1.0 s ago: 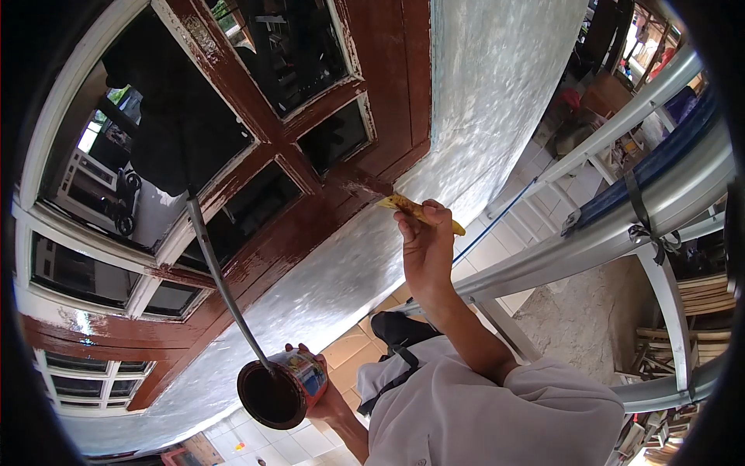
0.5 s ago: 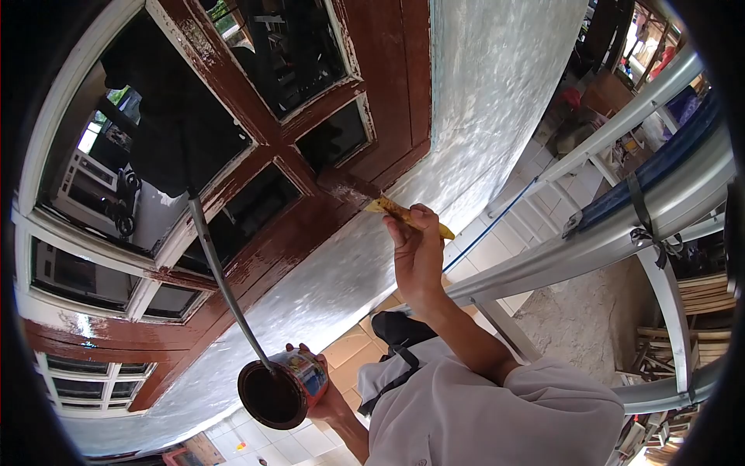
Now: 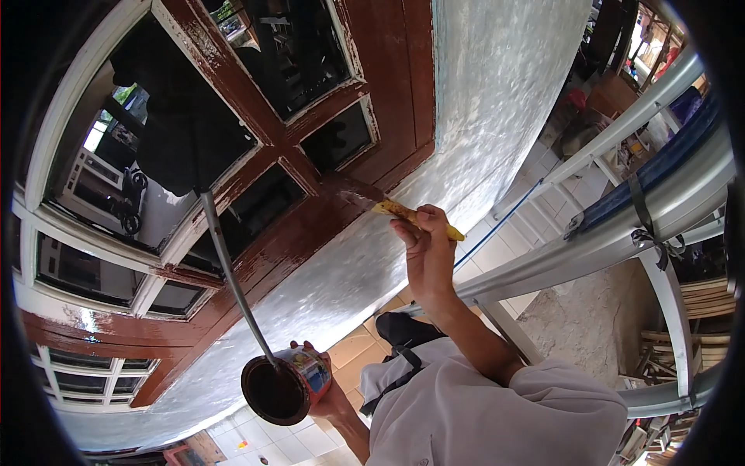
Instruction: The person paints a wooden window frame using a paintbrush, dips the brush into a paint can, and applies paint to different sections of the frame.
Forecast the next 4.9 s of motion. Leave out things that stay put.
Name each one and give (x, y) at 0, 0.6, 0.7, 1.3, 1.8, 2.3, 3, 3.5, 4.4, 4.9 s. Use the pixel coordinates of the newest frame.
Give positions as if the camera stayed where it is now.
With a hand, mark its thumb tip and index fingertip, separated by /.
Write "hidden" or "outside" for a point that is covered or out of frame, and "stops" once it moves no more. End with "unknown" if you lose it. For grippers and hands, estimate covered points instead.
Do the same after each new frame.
yellow-handled paintbrush: (392, 209) (386, 226) (381, 227) (368, 233) (374, 228) (378, 227) (366, 237) (367, 240) (358, 224) (370, 231)
right hand: (425, 213)/(422, 211) (391, 262)/(397, 252) (386, 263)/(388, 256) (372, 268)/(372, 260) (373, 269)/(373, 259) (370, 263)/(369, 257) (365, 274)/(363, 269) (369, 275)/(368, 269) (371, 264)/(371, 259) (376, 269)/(382, 265)

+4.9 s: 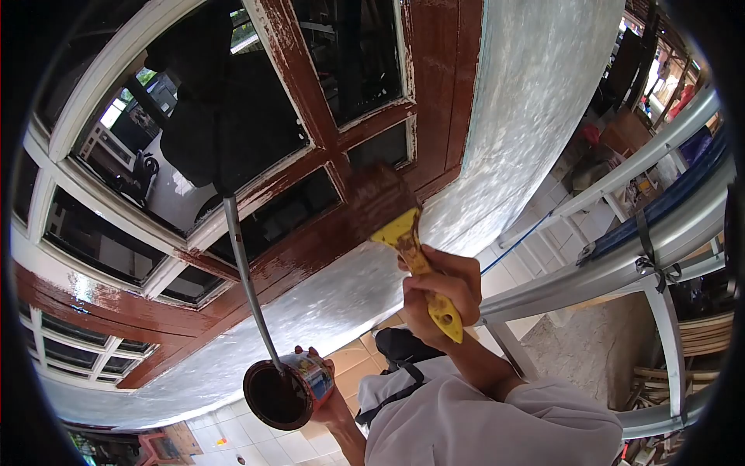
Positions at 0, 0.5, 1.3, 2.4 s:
yellow-handled paintbrush: (406, 242) (398, 242) (375, 222) (285, 299)
open can of brown paint: (287, 390) (288, 389) (290, 391) (276, 410)
left hand: (283, 397)/(281, 361) (283, 394)/(282, 358) (287, 400)/(283, 365) (269, 417)/(264, 383)
right hand: (407, 279)/(415, 275) (403, 278)/(404, 275) (383, 262)/(378, 261) (298, 339)/(294, 339)

